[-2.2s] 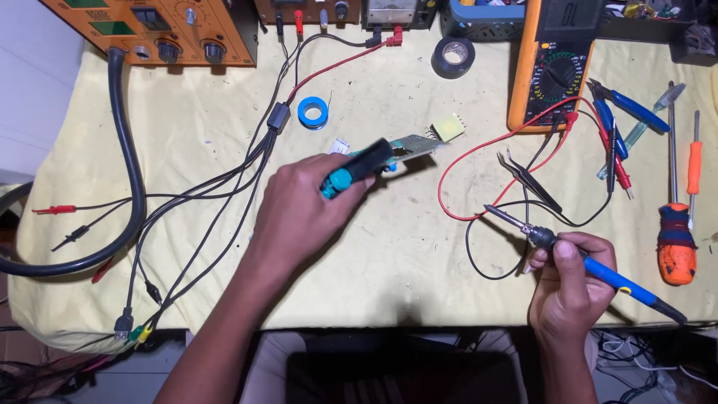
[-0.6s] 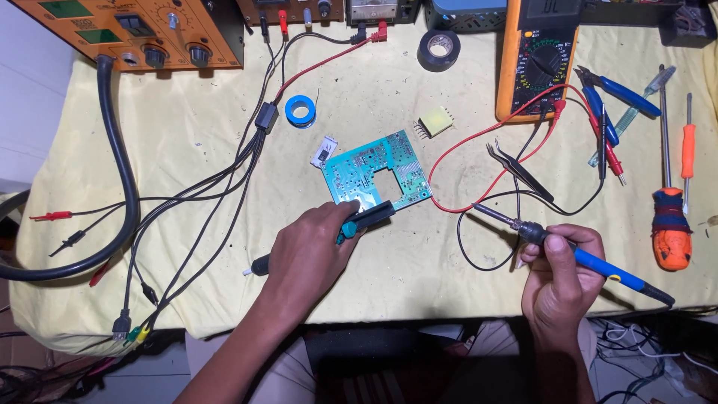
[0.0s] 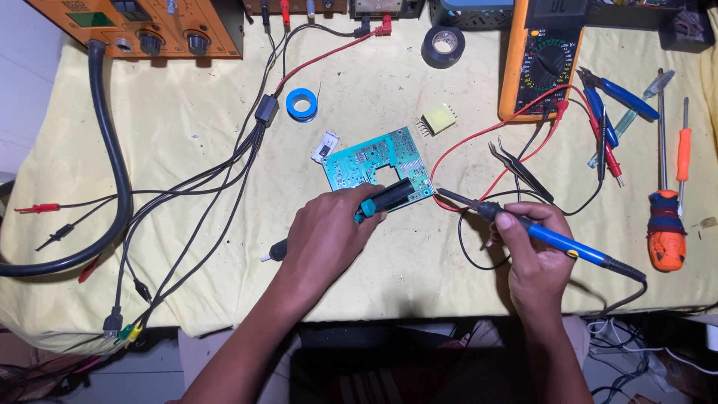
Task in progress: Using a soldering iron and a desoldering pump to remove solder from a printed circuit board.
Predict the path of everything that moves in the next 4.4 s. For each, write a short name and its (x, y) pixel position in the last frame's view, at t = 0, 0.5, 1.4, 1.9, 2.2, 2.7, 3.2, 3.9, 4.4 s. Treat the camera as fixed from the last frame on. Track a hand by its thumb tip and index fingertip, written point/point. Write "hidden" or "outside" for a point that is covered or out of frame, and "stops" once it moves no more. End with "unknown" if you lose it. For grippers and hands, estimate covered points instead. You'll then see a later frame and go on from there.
green printed circuit board: (378, 172) (375, 172) (371, 170) (376, 177) (378, 175) (371, 194) stops
black and teal desoldering pump: (342, 220) (340, 218) (344, 219) (325, 187) (329, 171) (308, 205) (337, 149) stops
blue soldering iron: (531, 229) (522, 223) (508, 226) (521, 228) (534, 227) (522, 206) (490, 165) (488, 162) (483, 166)
left hand: (375, 220)/(380, 191) (374, 221)/(378, 194) (368, 217)/(381, 198) (358, 183)/(351, 156) (382, 171)/(348, 159) (366, 188)/(326, 201) (372, 146)/(359, 150) (358, 152)/(356, 153) (360, 155)/(363, 143)
right hand: (501, 213)/(511, 206) (488, 207)/(499, 200) (469, 204)/(484, 201) (482, 203)/(496, 200) (500, 204)/(508, 203) (490, 193)/(500, 187) (455, 155)/(463, 148) (452, 153)/(460, 147) (443, 159)/(453, 149)

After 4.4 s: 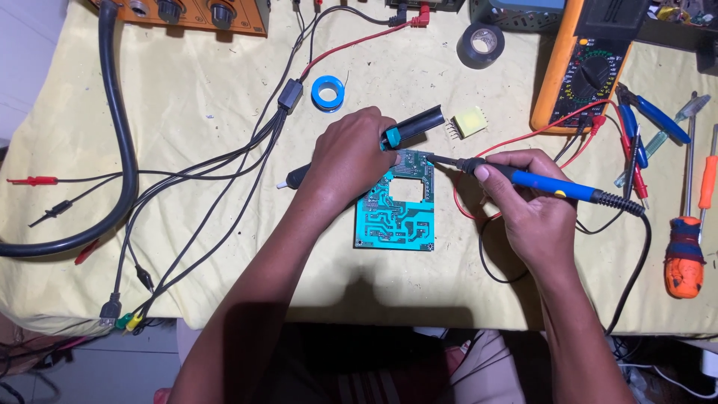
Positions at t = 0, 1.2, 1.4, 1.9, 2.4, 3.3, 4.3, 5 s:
blue soldering iron: (522, 178) (506, 207) (507, 204) (508, 207) (516, 198) (509, 200) stops
left hand: (388, 154)/(391, 141) (390, 154)/(392, 125) stops
right hand: (478, 168)/(489, 158) (468, 194)/(478, 178) (474, 189)/(483, 177) (473, 198)/(484, 181) (490, 190)/(501, 176) (479, 189)/(490, 176) (464, 186)/(476, 174) (471, 185)/(482, 172)

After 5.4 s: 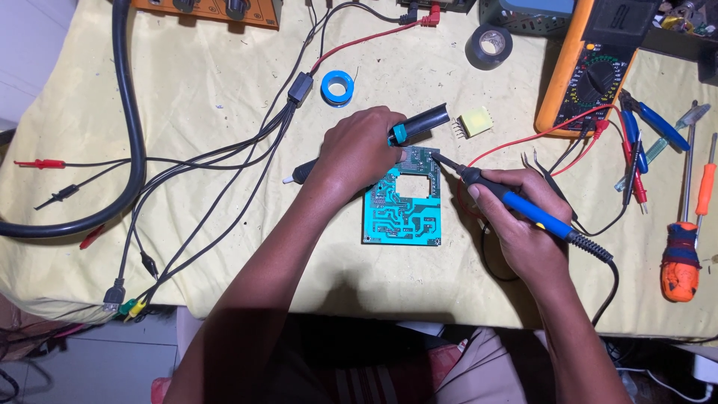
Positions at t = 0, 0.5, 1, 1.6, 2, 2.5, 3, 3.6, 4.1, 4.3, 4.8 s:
green printed circuit board: (401, 196) (401, 197) (401, 196) (417, 202) (444, 191) (439, 189) stops
black and teal desoldering pump: (370, 146) (370, 146) (367, 149) (366, 166) (365, 184) (339, 176) (350, 195) (347, 205) (346, 213) (353, 224) (358, 220)
blue soldering iron: (510, 200) (513, 198) (529, 205) (556, 241) (540, 227) (508, 182) (509, 167) (495, 163) (489, 151) (492, 149) (485, 144)
left hand: (395, 151)/(400, 121) (395, 151)/(400, 120) (395, 153)/(396, 131) (400, 164)/(383, 160) (404, 182)/(391, 182) (379, 165)/(381, 170) (379, 185)/(383, 174) (376, 194)/(390, 182) (378, 195)/(384, 205) (399, 213)/(384, 216) (399, 213)/(381, 213)
right hand: (477, 185)/(487, 172) (477, 183)/(487, 168) (502, 187)/(513, 175) (531, 225)/(548, 201) (504, 217)/(524, 202) (476, 187)/(483, 159) (481, 152)/(479, 156) (464, 154)/(464, 153) (450, 144)/(452, 153) (452, 147)/(456, 150) (440, 147)/(446, 148)

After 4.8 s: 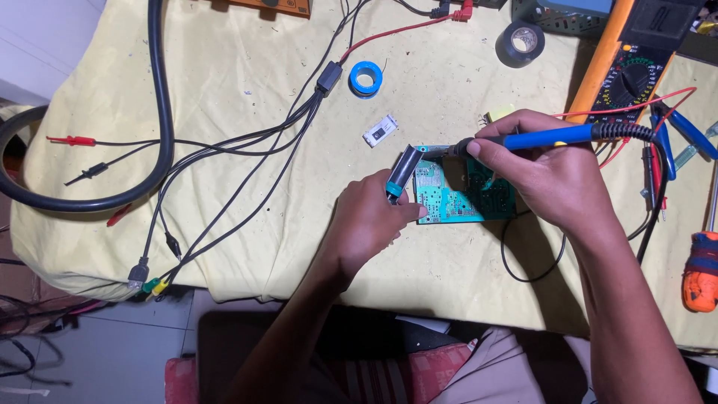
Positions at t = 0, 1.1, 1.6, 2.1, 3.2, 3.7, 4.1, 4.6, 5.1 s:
blue soldering iron: (518, 141) (521, 159) (520, 164) (522, 162) (530, 146) (530, 148) (527, 147) (523, 152) (520, 151)
left hand: (424, 208)/(405, 207) (422, 208)/(404, 207) (420, 205)/(410, 187) (419, 203)/(408, 191) (416, 191)/(420, 176) stops
right hand: (472, 143)/(477, 144) (479, 167)/(478, 152) (485, 165)/(486, 149) (485, 162)/(485, 147) (493, 144)/(502, 135) (492, 146)/(501, 137) (490, 151)/(493, 137) (484, 154)/(486, 142) (481, 155)/(484, 141)

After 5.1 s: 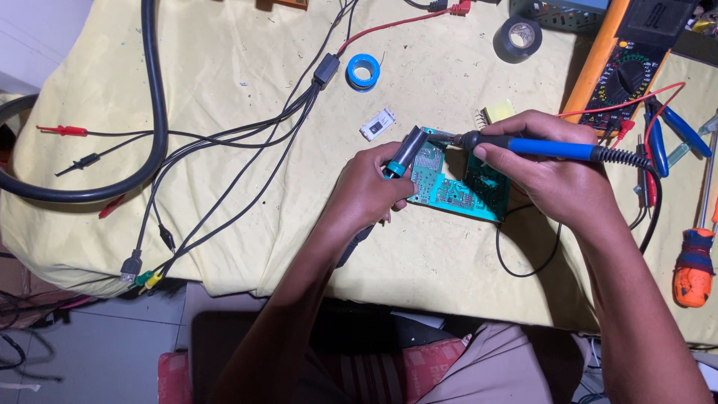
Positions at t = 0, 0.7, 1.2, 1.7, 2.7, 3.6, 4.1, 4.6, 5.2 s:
black and teal desoldering pump: (379, 195) (380, 195) (379, 195) (379, 194) (344, 121) (359, 50) (375, 50) (383, 52) (402, 52)
left hand: (414, 185)/(418, 172) (413, 186)/(414, 178) (412, 185)/(411, 178) (411, 186)/(411, 178) (338, 70)/(339, 53) (363, 30)/(364, 29) (380, 30)/(380, 28) (391, 34)/(390, 33) (416, 39)/(413, 35)

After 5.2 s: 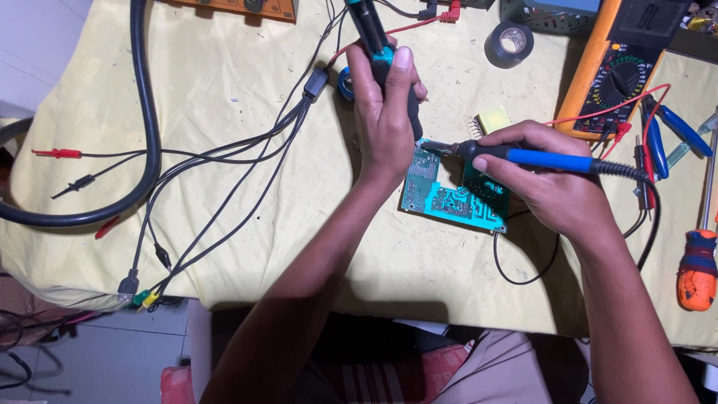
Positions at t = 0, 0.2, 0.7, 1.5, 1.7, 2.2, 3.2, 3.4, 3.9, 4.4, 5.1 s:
black and teal desoldering pump: (387, 67) (371, 52) (320, 115) (364, 109) (373, 124) (347, 130) (380, 186) stops
blue soldering iron: (516, 157) (595, 155) (615, 209) (617, 230) (617, 232) (580, 230) (519, 187) (520, 185) (516, 185) (514, 188) (516, 193)
left hand: (400, 55)/(398, 50) (384, 33)/(384, 23) (298, 70)/(340, 129) (364, 80)/(403, 98) (394, 103)/(405, 69) (324, 97)/(374, 135) (401, 191)/(401, 178) (400, 190)/(403, 180) (397, 190)/(405, 182) (413, 191)/(399, 190) (413, 191)/(399, 188)
right hand: (477, 161)/(480, 145) (552, 146)/(564, 132) (586, 201)/(599, 188) (588, 219)/(599, 207) (589, 223)/(598, 210) (553, 222)/(562, 210) (484, 174)/(489, 165) (485, 174)/(490, 165) (480, 180)/(488, 166) (475, 189)/(479, 172) (480, 195)/(482, 177)

